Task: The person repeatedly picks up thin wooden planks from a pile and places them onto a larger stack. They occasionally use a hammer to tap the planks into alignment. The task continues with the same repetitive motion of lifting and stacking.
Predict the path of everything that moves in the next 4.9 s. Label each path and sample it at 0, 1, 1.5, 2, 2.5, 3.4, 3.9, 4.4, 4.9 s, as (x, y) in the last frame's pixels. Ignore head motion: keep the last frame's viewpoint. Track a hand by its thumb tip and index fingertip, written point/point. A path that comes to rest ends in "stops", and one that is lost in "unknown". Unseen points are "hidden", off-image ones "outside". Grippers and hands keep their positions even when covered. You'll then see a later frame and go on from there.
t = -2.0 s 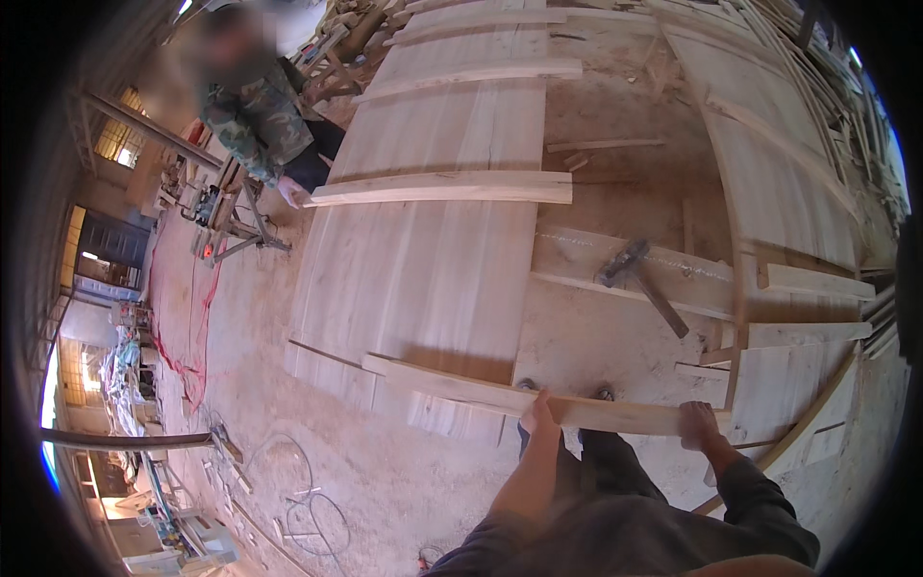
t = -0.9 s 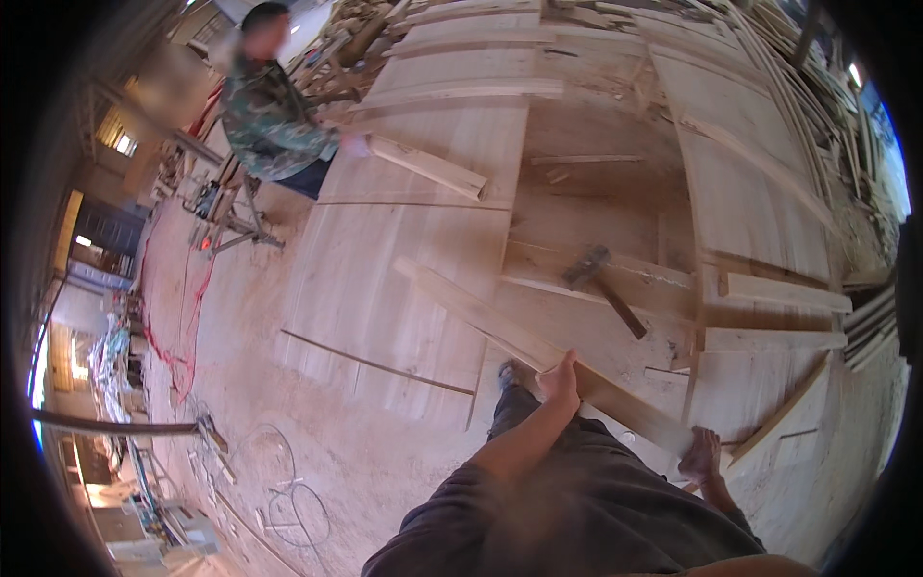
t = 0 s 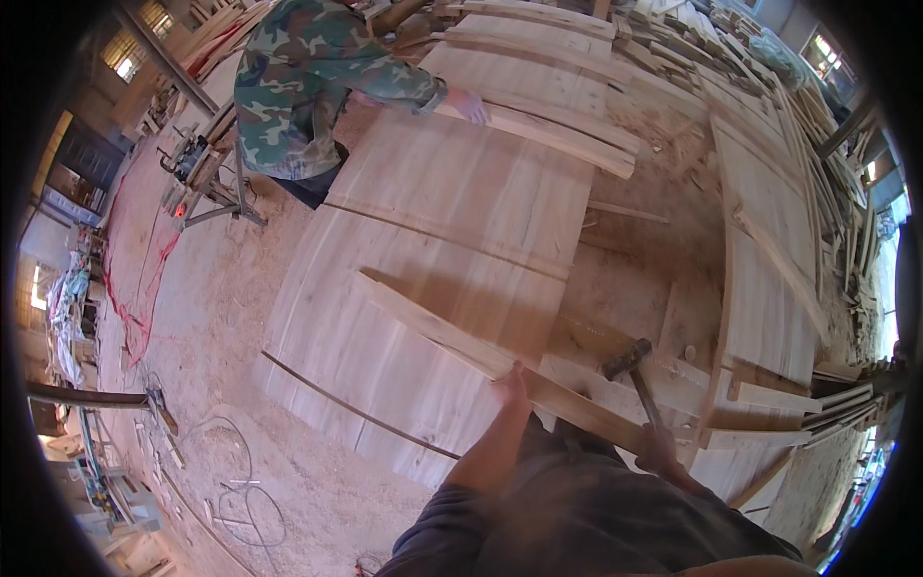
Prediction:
long wooden plank with tenon ends: (502, 366) (441, 321) (434, 318) (423, 326) (438, 334) (428, 323) (410, 322) stops
left hand: (516, 361)/(502, 368) (488, 376)/(487, 379) (478, 383)/(481, 383) (469, 373)/(470, 374) (485, 362)/(480, 364) (437, 319)/(405, 330) (424, 312)/(388, 325) (420, 316)/(385, 329) (418, 319)/(384, 331)
right hand: (643, 455)/(645, 431) (570, 386)/(568, 358) (579, 394)/(576, 361) (553, 399)/(551, 373) (587, 408)/(589, 381) (574, 393)/(576, 379) (560, 406)/(571, 383) (552, 400)/(563, 385) (550, 403)/(559, 386)

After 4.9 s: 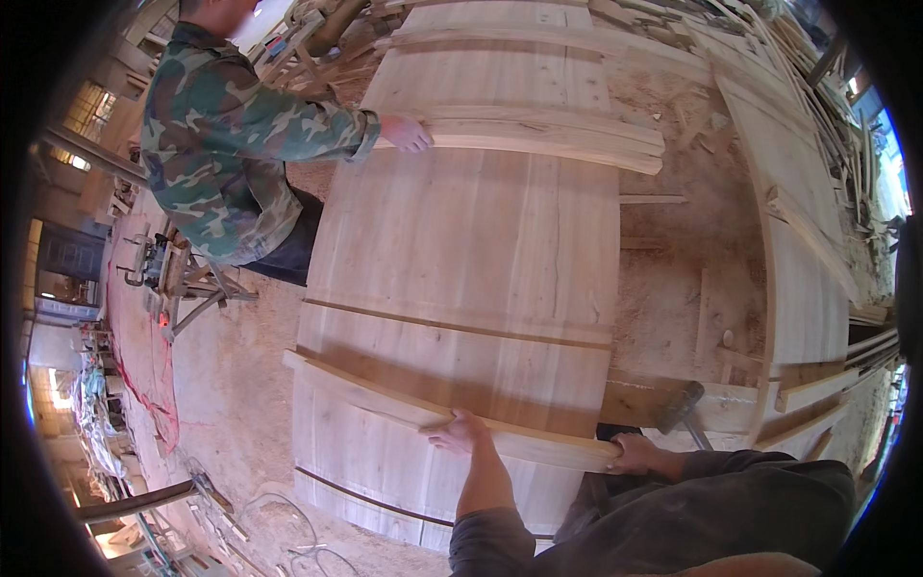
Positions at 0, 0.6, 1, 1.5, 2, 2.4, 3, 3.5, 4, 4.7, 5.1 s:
right hand: (609, 468)/(615, 442) (613, 469)/(621, 447) (616, 467)/(622, 445) (626, 457)/(633, 433) stops

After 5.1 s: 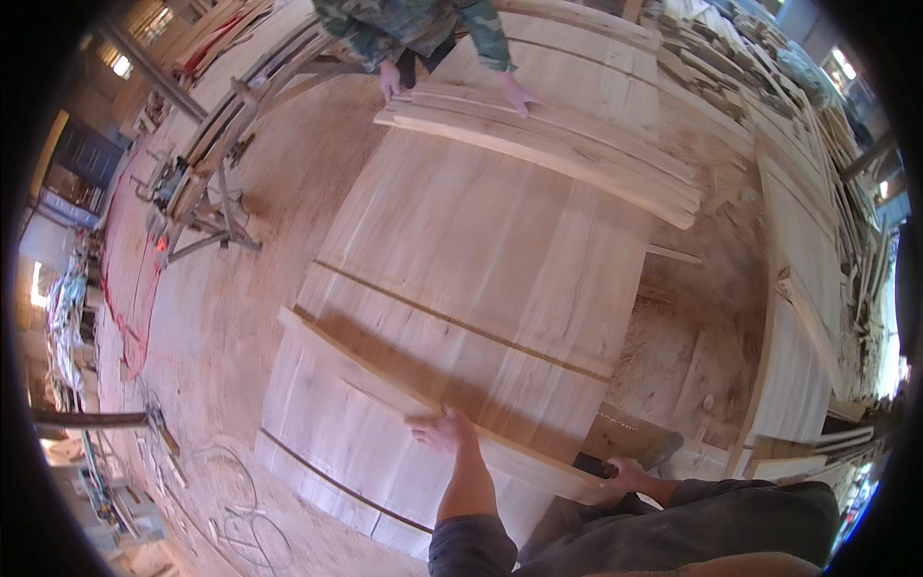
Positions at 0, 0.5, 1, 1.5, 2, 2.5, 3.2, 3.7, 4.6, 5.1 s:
long wooden plank with tenon ends: (438, 417) (434, 420) (433, 419) (454, 416) (479, 440) (476, 452) (509, 461) stops
long wooden plank with tenon ends: hidden hidden hidden hidden hidden hidden outside (727, 575) outside (595, 562)
left hand: (443, 412)/(404, 426) (442, 412)/(402, 426) (445, 410)/(404, 421) (506, 452)/(466, 450) (517, 558)/(497, 551) outside (481, 559)/(473, 539) outside/(581, 572) outside outside
right hand: (601, 488)/(606, 465) (600, 488)/(606, 468) (605, 481)/(610, 466) (616, 474)/(620, 464) (602, 496)/(605, 465) (600, 505)/(595, 490) outside outside outside outside

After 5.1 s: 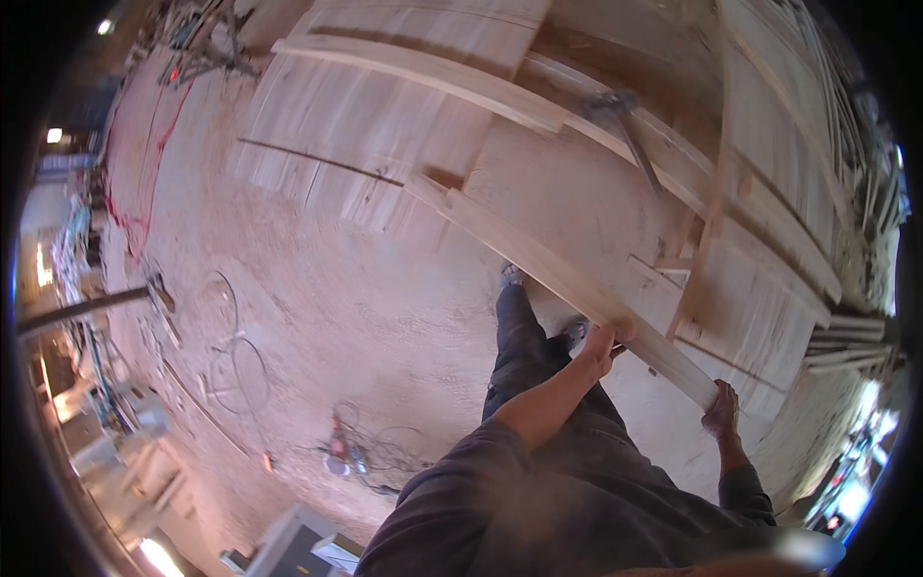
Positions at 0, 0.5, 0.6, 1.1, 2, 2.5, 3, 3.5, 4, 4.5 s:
long wooden plank with tenon ends: (570, 286) (562, 242) (547, 238) (460, 201) (359, 168) (343, 162) (350, 149) (342, 159) (268, 139) (268, 142)
left hand: (629, 330)/(627, 319) (602, 267)/(592, 264) (568, 256)/(540, 252) (468, 178)/(425, 174) (332, 140)/(305, 141) (307, 133)/(283, 136) (263, 123)/(245, 126) (258, 124)/(242, 125) (226, 138)/(235, 141) (233, 135)/(239, 138)
right hand: (713, 410)/(716, 385) (718, 338)/(717, 315) (707, 327)/(705, 304) (629, 279)/(624, 252) (562, 215)/(558, 229) (532, 207)/(534, 216) (516, 186)/(524, 205) (537, 199)/(549, 208) (290, 154)/(294, 133) (287, 150)/(288, 135)

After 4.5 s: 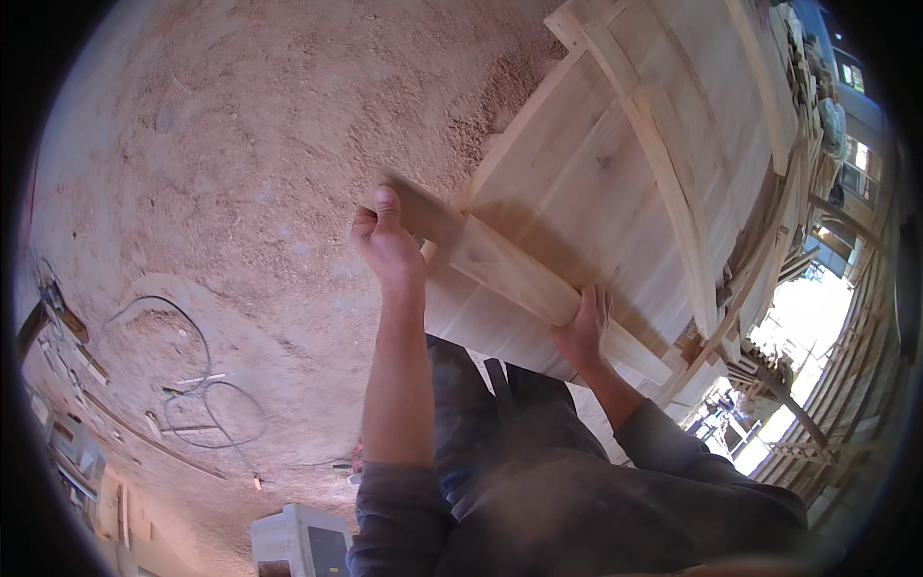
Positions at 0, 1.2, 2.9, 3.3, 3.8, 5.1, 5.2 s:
long wooden plank with tenon ends: (526, 281) (609, 333) (650, 369) (659, 374) (670, 385) (681, 401) (685, 401)
left hand: (381, 187)/(389, 191) (566, 279)/(538, 263) (646, 351)/(623, 370) (659, 363)/(635, 359) (671, 369)/(654, 362) (695, 406)/(698, 391) (702, 384)/(714, 372)
right hand: (564, 315)/(577, 296) (605, 388)/(623, 370) (656, 384)/(663, 371) (670, 389)/(674, 375) (678, 396)/(683, 384) (652, 425)/(650, 428) (658, 418)/(658, 424)

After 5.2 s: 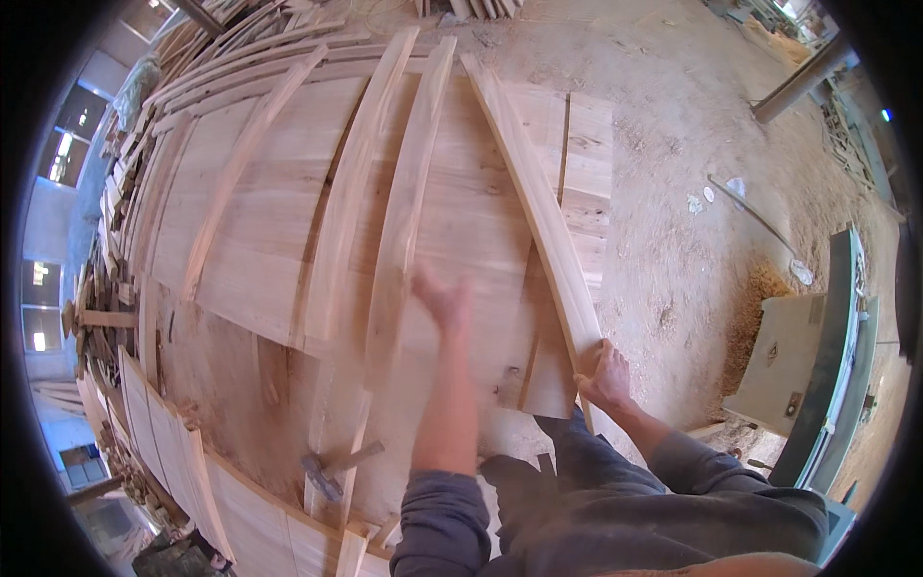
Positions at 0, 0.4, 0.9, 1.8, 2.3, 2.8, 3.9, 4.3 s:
long wooden plank with tenon ends: (545, 219) (532, 233) (533, 227) (510, 216) (515, 216) (507, 211) (500, 199) (505, 174)
long wooden plank with tenon ends: (404, 202) (412, 203) (418, 215) (422, 180) stops
long wooden plank with tenon ends: (352, 173) (352, 173) (352, 173) (352, 173) (368, 161) (378, 181) (361, 193) (361, 193)
left hand: (465, 276)/(416, 262) (415, 351)/(384, 336) (431, 378)/(400, 371) (419, 350)/(391, 325) (359, 265)/(332, 245) (368, 291)/(339, 267) (510, 290)/(474, 272) (514, 217)/(482, 196)
right hand: (582, 376)/(606, 344) (520, 361)/(551, 329) (512, 353)/(543, 326) (462, 353)/(501, 333) (475, 319)/(508, 305) (466, 321)/(503, 302) (682, 246)/(673, 232) (693, 193)/(689, 185)

